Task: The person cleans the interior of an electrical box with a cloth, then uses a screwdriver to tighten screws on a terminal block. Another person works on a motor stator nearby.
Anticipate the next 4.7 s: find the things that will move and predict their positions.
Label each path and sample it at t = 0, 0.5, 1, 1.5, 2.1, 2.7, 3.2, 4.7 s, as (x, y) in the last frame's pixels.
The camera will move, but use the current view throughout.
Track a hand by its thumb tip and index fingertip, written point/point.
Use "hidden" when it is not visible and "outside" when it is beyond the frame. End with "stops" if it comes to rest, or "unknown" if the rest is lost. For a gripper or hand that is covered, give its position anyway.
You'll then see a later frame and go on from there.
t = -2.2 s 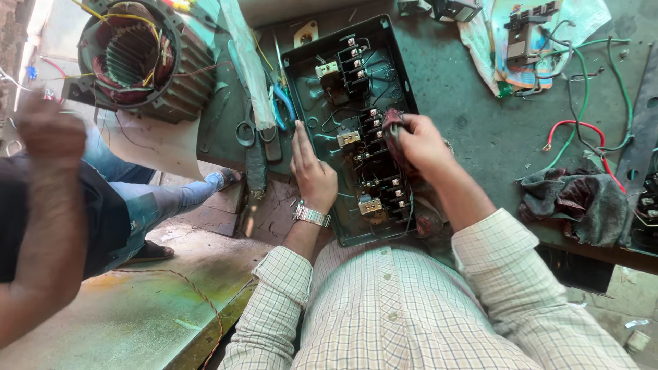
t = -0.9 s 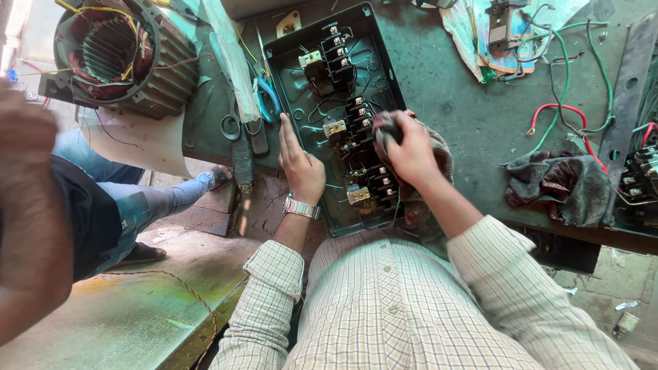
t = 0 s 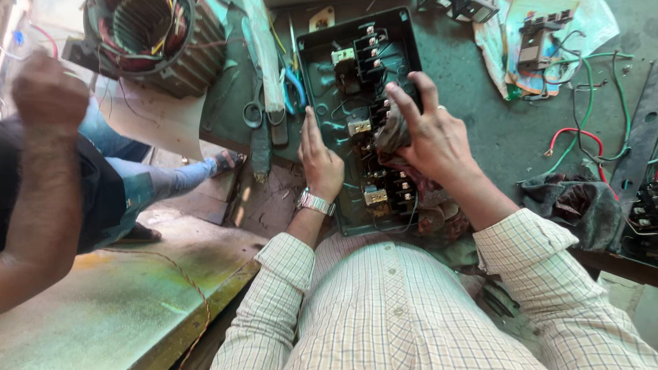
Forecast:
black metal electrical box: (362, 123) (366, 123) (364, 123) (360, 123) (427, 131) (452, 156) (411, 146) (411, 121)
red and grey patterned cloth: (416, 175) (457, 160) (454, 197) (604, 224) (597, 206) (597, 206) (597, 206) (575, 279)
left hand: (325, 145)/(303, 99) (323, 147)/(305, 102) (333, 179)/(317, 173) (329, 179)/(329, 181) (408, 200)/(403, 196) (333, 122)/(321, 116) (292, 126)/(282, 138) (336, 149)/(324, 151)
right hand: (397, 147)/(390, 85) (520, 138)/(507, 115) (462, 221)/(457, 196) outside (460, 231)/(491, 197) (497, 244)/(503, 217) (473, 216)/(485, 179) (585, 293)/(652, 317)

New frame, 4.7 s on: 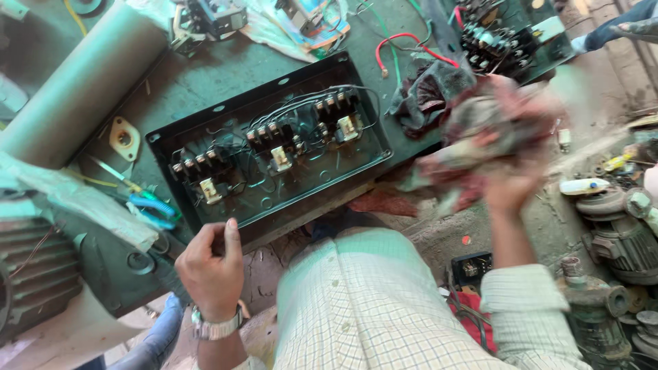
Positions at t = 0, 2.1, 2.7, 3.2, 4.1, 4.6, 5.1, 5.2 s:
red and grey patterned cloth: (488, 139) hidden (442, 174) stops
black terminal block with red button: hidden outside outside (263, 191) (221, 250) (227, 243) (202, 232) (182, 235)
green-handled screwdriver: hidden hidden hidden hidden hidden hidden (401, 34) (447, 90)
left hand: (234, 221)/(229, 230) (210, 260)/(198, 251) (183, 243)/(161, 233) (292, 221)/(237, 153) (246, 299)/(188, 220) (272, 248)/(195, 219) (244, 244)/(164, 212) (210, 246)/(150, 211)
right hand: (500, 145)/(552, 121) outside outside (276, 228)/(243, 140) (251, 21)/outside (245, 7)/outside outside (391, 33)/(396, 36)

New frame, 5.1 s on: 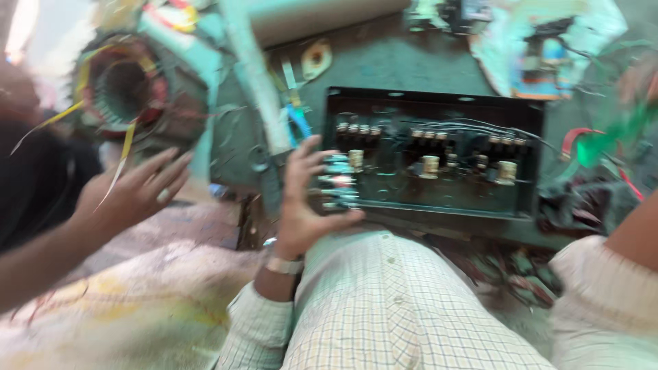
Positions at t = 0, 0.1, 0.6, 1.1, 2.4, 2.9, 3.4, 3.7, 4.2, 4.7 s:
black metal electrical box: (432, 154) (432, 154) (432, 154) (448, 152) (445, 158) stops
black terminal block with red button: (337, 182) (334, 166) (350, 92) (341, 129) (336, 188) (352, 203) (403, 221) (408, 232) (397, 242) (395, 242)
green-handled screwdriver: (607, 139) (614, 217) (449, 214) hidden (510, 231) (451, 269) (467, 263) (470, 253) (441, 216) (431, 176)
left hand: (360, 215)/(322, 146) (339, 198)/(308, 135) (335, 91)/(328, 77) (332, 143)/(319, 125) (358, 234)/(354, 180) (369, 246)/(376, 186) (396, 247)/(397, 190) (399, 251)/(397, 197) (393, 258)/(384, 200) (396, 255)/(390, 200)
right hand: (621, 96)/(624, 99) (617, 139)/(615, 143) (438, 219)/(439, 206) (484, 201)/(510, 177) (466, 215)/(473, 204) (430, 264)/(434, 251) (444, 265)/(447, 255) (446, 258)/(449, 247) (429, 219)/(421, 201) (423, 179)/(424, 171)

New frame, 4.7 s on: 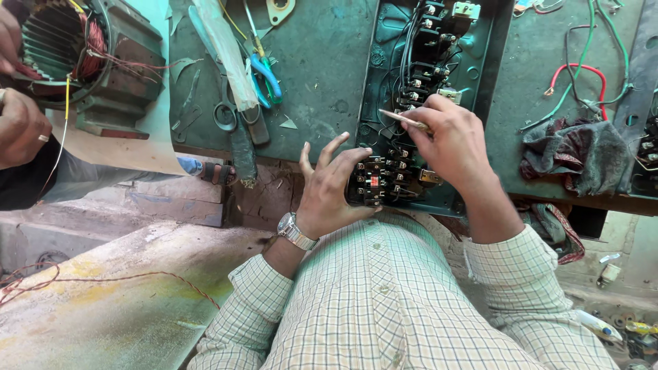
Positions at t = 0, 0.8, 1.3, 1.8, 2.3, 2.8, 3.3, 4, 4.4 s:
black terminal block with red button: (371, 181) (376, 171) (374, 171) (376, 174) (370, 168) (370, 168) (370, 168) (343, 150) (355, 151)
green-handled screwdriver: (411, 122) (424, 121) (418, 114) (416, 113) (482, 153) (537, 125) (499, 153) (484, 139) (434, 136)
left hand: (378, 209)/(369, 150) (376, 196)/(383, 138) (379, 202)/(383, 140) (382, 200)/(386, 142) (363, 192)/(350, 140) (346, 159)/(352, 133) (438, 177)/(436, 181) (367, 174)/(350, 144) (390, 193)/(354, 136)
right hand: (404, 125)/(404, 118) (410, 122)/(412, 112) (409, 137)/(403, 98) (426, 137)/(413, 92) (506, 177)/(487, 139) (571, 127)/(608, 100) (535, 140)/(571, 102) (497, 142)/(560, 118) (439, 137)/(487, 117)

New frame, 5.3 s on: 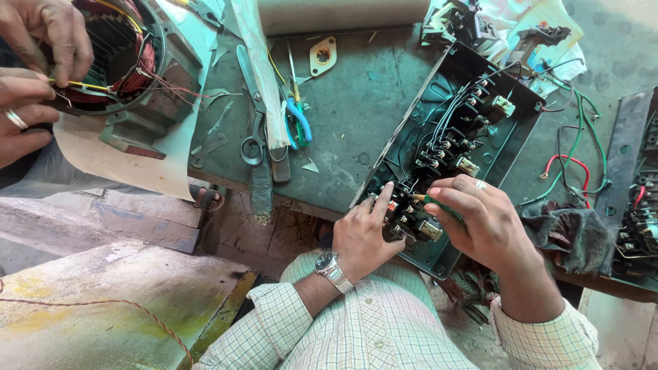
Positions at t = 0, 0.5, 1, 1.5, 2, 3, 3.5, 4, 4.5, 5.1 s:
black terminal block with red button: (391, 206) (390, 202) (390, 200) (390, 202) (384, 210) (372, 208) (375, 205) (381, 198) (387, 192) (393, 195)
left hand: (404, 243)/(389, 179) (402, 236)/(388, 175) (400, 233)/(387, 171) (397, 234)/(385, 173) (393, 233)/(380, 177) (390, 233)/(372, 178) (393, 231)/(378, 172) (398, 231)/(383, 199) (382, 186)/(388, 158) (384, 164)/(341, 96)
right hand: (426, 207)/(440, 189) (434, 201)/(436, 165) (447, 192)/(445, 170) (431, 205)/(433, 181) (423, 211)/(422, 183) (423, 204)/(427, 170) (431, 202)/(435, 178) (440, 214)/(435, 217) (418, 151)/(416, 175) (440, 165)/(433, 187)

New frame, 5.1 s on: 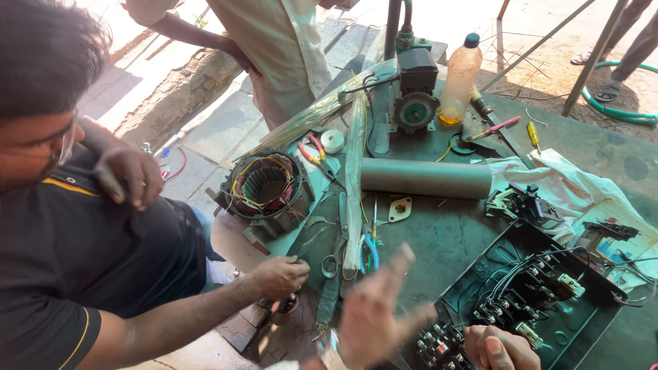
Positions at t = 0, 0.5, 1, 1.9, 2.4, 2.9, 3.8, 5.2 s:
black terminal block with red button: (440, 347) (440, 347) (443, 348) (432, 353) (434, 353) (442, 357) (446, 362) (440, 353)
left hand: (431, 316)/(402, 253) (457, 345)/(452, 288) (431, 369)/(427, 337) outside/(419, 323) outside/(421, 318) outside/(433, 329) outside/(446, 328) outside/(409, 353)
right hand: (497, 337)/(492, 361) (490, 336)/(478, 349) (483, 318)/(473, 336) (454, 322)/(450, 342) (470, 323)/(463, 347) (477, 323)/(455, 324) (468, 325)/(454, 336) outside

